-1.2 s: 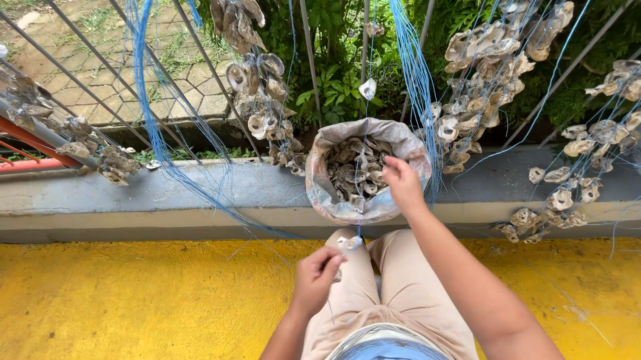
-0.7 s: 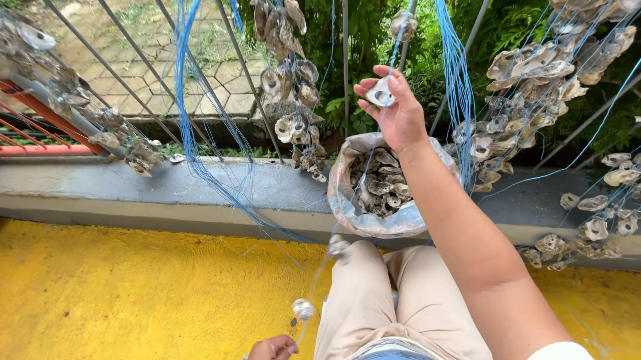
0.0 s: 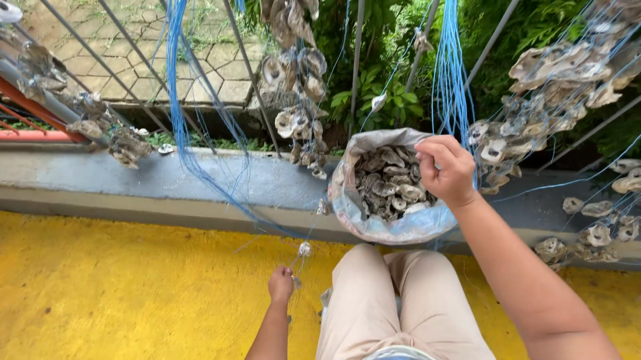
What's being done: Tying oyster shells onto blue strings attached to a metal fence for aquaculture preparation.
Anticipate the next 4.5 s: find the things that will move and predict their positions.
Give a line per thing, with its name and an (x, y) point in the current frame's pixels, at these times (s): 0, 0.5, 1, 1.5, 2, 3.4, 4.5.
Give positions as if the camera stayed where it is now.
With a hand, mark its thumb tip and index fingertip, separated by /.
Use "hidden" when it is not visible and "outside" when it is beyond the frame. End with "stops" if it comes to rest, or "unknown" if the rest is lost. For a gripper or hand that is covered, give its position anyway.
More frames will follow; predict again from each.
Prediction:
blue string with tied oyster shells: (349, 150) (385, 86) stops
bundle of blue strings: (450, 80) (453, 89) (491, 47) (475, 84) (476, 100) (482, 87) (477, 79)
small oyster shell: hidden hidden hidden hidden hidden (397, 154) (431, 21)
left hand: (288, 267)/(290, 270) (389, 50)/(387, 36) outside/(412, 0) (401, 132)/(402, 130) (377, 195)/(378, 194) (395, 153)/(394, 141) outside
right hand: (429, 144)/(424, 140) (436, 31)/(455, 14) (478, 4)/(477, 11) (467, 104)/(476, 85) (466, 119)/(474, 97) (478, 125)/(479, 121) (460, 27)/(467, 15)

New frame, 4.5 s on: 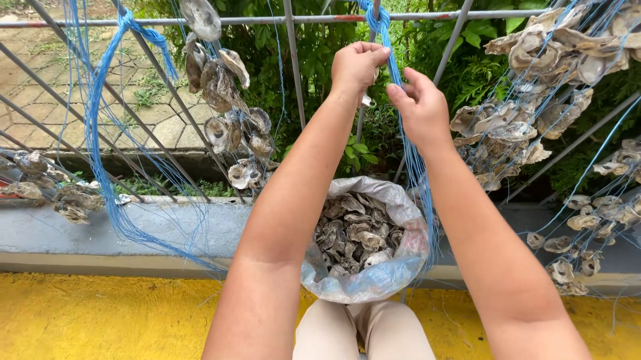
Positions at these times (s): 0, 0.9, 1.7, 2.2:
bundle of blue strings: (413, 150) (417, 166) (434, 167) (414, 168)
small oyster shell: (373, 76) (369, 107) (321, 177) (286, 228)
left hand: (386, 49)/(384, 50) (373, 82)/(378, 85) (375, 213)/(379, 217) (281, 202)/(290, 212)
right hand: (397, 88)/(405, 75) (393, 90)/(391, 87) (457, 278)/(455, 276) (427, 303)/(462, 288)

